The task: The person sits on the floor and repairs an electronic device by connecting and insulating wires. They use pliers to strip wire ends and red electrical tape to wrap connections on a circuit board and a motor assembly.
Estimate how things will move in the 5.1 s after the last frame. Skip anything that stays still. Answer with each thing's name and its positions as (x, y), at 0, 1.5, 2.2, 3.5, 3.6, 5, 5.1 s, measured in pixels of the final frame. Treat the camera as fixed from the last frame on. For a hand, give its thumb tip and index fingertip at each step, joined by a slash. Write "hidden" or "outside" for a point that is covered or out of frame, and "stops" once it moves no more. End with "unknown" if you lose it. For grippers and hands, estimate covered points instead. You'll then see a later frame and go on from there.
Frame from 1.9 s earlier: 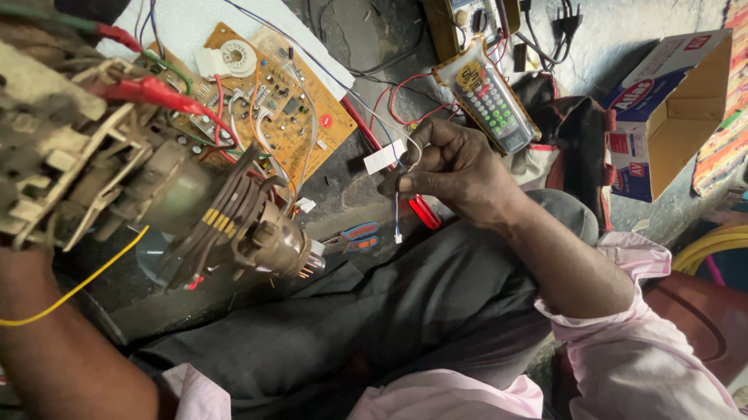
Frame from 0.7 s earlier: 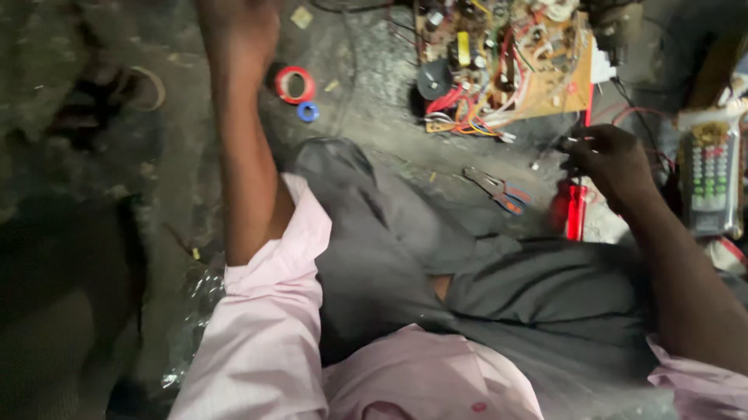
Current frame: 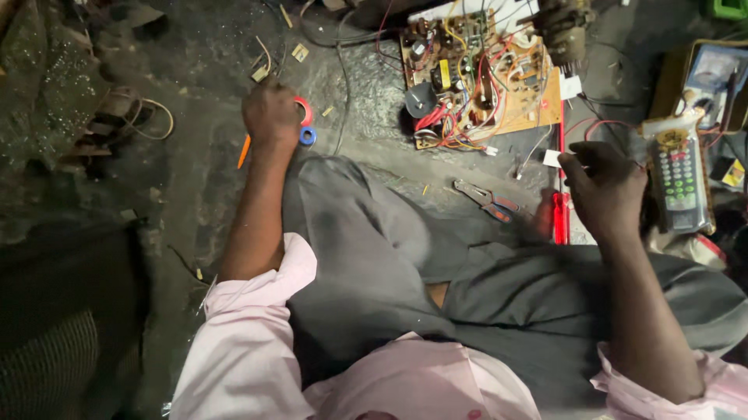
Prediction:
red electrical tape roll: (299, 112) (507, 180) (502, 178) (475, 169) (479, 177) (386, 127) (386, 127)
small piece of red tape: hidden hidden hidden (512, 199) (520, 199) (556, 182) (563, 187)
left hand: (290, 96)/(289, 90) (503, 172)/(506, 155) (502, 169)/(505, 150) (503, 161)/(499, 148) (518, 171)/(508, 145) (553, 185)/(555, 146) (560, 179)/(564, 144)
right hand: (563, 157)/(574, 150) (535, 196)/(554, 183) (532, 200)/(547, 184) (512, 193)/(523, 179) (525, 190)/(534, 173) (561, 168)/(584, 156) (568, 168)/(586, 155)

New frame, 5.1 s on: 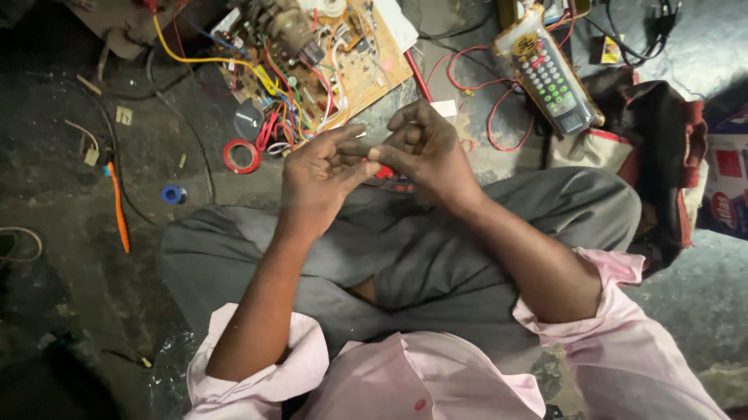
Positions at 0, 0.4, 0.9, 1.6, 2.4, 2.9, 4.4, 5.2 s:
small piece of red tape: (382, 169) (372, 145) (415, 93) (485, 39) (406, 78) (385, 85) (373, 85) (372, 93)
thin white wire with connector and label: (401, 93) (401, 93) (406, 92) (414, 89) (389, 93) (376, 95) (370, 97) (368, 101)
left hand: (373, 165)/(363, 126) (369, 151)/(359, 116) (413, 104)/(406, 76) (421, 65)/(397, 78) (383, 99)/(385, 86) (379, 109)/(375, 84) (372, 101)/(375, 101) (365, 103)/(366, 97)
right hand: (376, 150)/(393, 127) (377, 163)/(373, 135) (427, 111)/(428, 94) (495, 50)/(497, 44) (411, 91)/(414, 93) (396, 91)/(398, 75) (385, 100)/(391, 71) (389, 91)/(399, 70)

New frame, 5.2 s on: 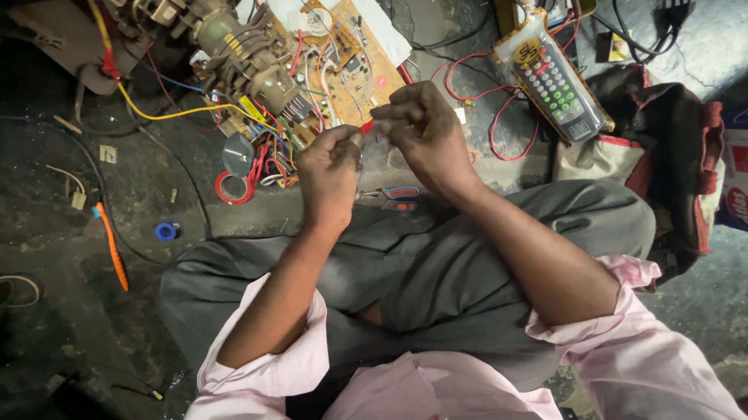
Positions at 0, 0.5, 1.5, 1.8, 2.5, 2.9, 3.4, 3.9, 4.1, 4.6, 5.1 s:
thin white wire with connector and label: (362, 134) (359, 139) (367, 137) (363, 133) (378, 131) (359, 129) (364, 131) (347, 134) (333, 145) (320, 148) (315, 150)
left hand: (360, 137)/(361, 130) (354, 129)/(355, 128) (365, 139)/(366, 131) (360, 134)/(361, 132) (364, 143)/(370, 123) (359, 138)/(360, 125) (353, 142)/(357, 131) (347, 144)/(347, 137) (345, 151)/(341, 148) (329, 165)/(324, 153) (317, 166)/(313, 166)
right hand: (384, 127)/(395, 103) (376, 140)/(384, 123) (378, 148)/(377, 133) (378, 136)/(382, 104) (395, 126)/(396, 96) (380, 139)/(366, 119) (375, 144)/(366, 123) (357, 139)/(346, 125) (352, 152)/(329, 140) (332, 151)/(314, 146) (329, 151)/(313, 132)

